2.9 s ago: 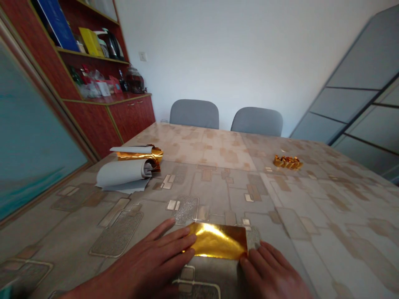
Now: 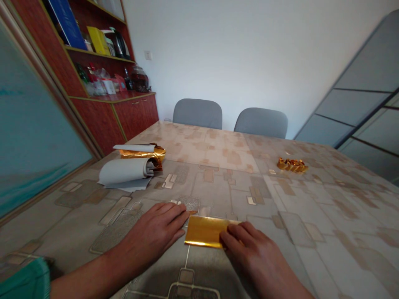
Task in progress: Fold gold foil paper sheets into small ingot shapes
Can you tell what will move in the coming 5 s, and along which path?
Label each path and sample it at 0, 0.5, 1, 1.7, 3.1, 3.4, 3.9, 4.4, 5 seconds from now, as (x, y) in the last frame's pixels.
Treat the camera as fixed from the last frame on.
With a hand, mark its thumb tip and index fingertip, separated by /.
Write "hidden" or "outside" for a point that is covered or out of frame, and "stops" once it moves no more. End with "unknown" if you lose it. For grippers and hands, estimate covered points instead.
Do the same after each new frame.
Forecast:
gold foil paper sheet: (213, 232) (214, 235) (214, 238) (215, 235) (212, 240) (210, 242) (210, 242) (209, 242) (211, 238)
small gold foil scrap: (191, 213) hidden hidden hidden (145, 235) stops
left hand: (187, 225)/(191, 218) (192, 224)/(200, 220) (188, 219)/(185, 227) (170, 211)/(168, 219) (202, 242)/(192, 243) (204, 241)/(191, 241) (197, 244)/(190, 240) (197, 243)/(195, 239) (194, 271)/(212, 255)
right hand: (230, 249)/(222, 245) (229, 253)/(219, 241) (226, 254)/(221, 250) (213, 251)/(210, 248) (213, 251)/(215, 264) (216, 245)/(216, 261) (213, 246)/(212, 259) (213, 249)/(212, 257) (215, 252)/(211, 259)

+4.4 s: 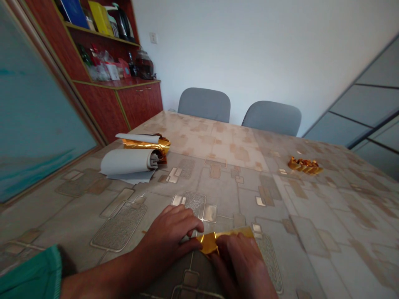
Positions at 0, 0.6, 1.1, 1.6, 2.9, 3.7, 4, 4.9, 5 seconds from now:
left hand: (202, 241)/(199, 237) (200, 275)/(218, 258) (195, 282)/(217, 265) outside/(214, 264) (203, 261)/(219, 253) (212, 246)/(211, 257) (212, 246)/(213, 254) outside/(220, 274) outside/(222, 274)
right hand: (218, 249)/(217, 258) (221, 254)/(217, 260) (223, 256)/(217, 261) (220, 255)/(211, 255) (235, 259)/(227, 274) (229, 270)/(224, 274) (226, 262)/(227, 274) (225, 263)/(207, 243) (225, 263)/(207, 241)

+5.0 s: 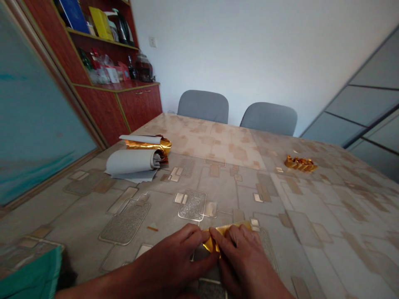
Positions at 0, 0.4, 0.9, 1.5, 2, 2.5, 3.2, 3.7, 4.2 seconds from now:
gold foil paper sheet: (214, 239) (216, 239) (216, 239) (220, 234) (222, 236) (222, 230) (216, 229) (206, 252) (207, 240)
left hand: outside/(222, 263) outside/(223, 261) (207, 259)/(212, 249) (214, 236)/(213, 237) (216, 234)/(216, 234) (207, 221)/(207, 226) (210, 216)/(207, 216) (220, 224)/(227, 208) (192, 272)/(202, 273)
right hand: (225, 255)/(208, 235) (225, 249)/(218, 246) (223, 238)/(223, 246) (226, 237)/(226, 251) (232, 240)/(230, 255) (242, 236)/(236, 245) (232, 239)/(221, 230) (210, 264)/(200, 262) (210, 261)/(209, 270)

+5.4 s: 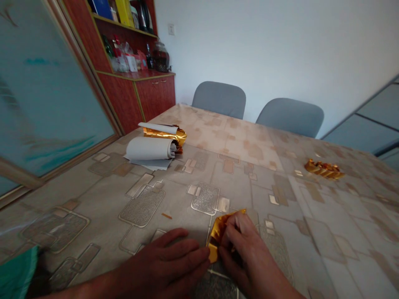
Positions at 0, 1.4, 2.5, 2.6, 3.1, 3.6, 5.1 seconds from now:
gold foil paper sheet: (218, 233) (221, 234) (221, 233) (221, 234) (229, 239) (229, 241) (239, 236)
left hand: (199, 291)/(216, 269) (205, 269)/(227, 265) (216, 256)/(224, 253) (214, 258)/(224, 250) (216, 237)/(212, 238) (215, 235)/(223, 226) (218, 227)/(223, 238)
right hand: (225, 244)/(222, 253) (230, 243)/(218, 243) (225, 243)/(228, 247) (225, 244)/(228, 247) (236, 228)/(230, 235) (244, 237)/(241, 236) (254, 253)/(251, 267)

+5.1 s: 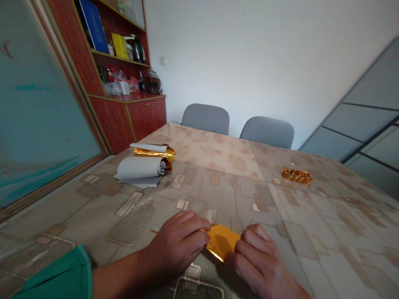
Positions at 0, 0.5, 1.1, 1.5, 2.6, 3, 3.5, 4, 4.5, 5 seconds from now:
left hand: (203, 236)/(207, 246) (207, 237)/(204, 250) (209, 249)/(212, 252) (208, 248)/(214, 246) (207, 253)/(214, 260) (209, 265)/(224, 256) (206, 266)/(228, 259) (204, 265)/(227, 259) (203, 268)/(225, 263) (199, 296)/(229, 263)
right hand: (232, 253)/(233, 270) (223, 257)/(226, 273) (222, 268)/(215, 266) (227, 261)/(217, 263) (230, 243)/(230, 251) (230, 246)/(230, 250) (231, 245)/(230, 247) (227, 247)/(228, 251) (227, 250)/(230, 249) (226, 251)/(230, 249)

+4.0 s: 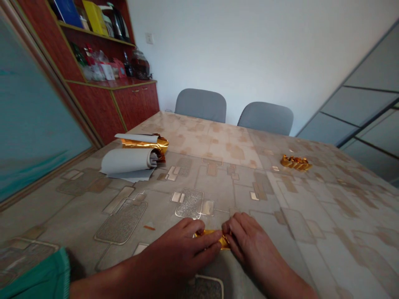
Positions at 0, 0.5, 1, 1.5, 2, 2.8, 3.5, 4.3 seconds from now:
gold foil paper sheet: (218, 239) (219, 237) (220, 238) (220, 238) (217, 237) (215, 229) (213, 257) (221, 232)
left hand: (201, 257)/(226, 250) (201, 260)/(223, 254) (197, 287)/(227, 254) (189, 286)/(222, 257) (211, 246)/(210, 235) (209, 224)/(211, 234) (213, 245)/(213, 252) (215, 223)/(210, 229)
right hand: (225, 236)/(226, 241) (225, 240)/(228, 239) (224, 240)/(228, 239) (229, 233)/(228, 238) (231, 232)/(227, 232) (223, 224)/(225, 236) (215, 247)/(220, 262) (225, 227)/(230, 242)

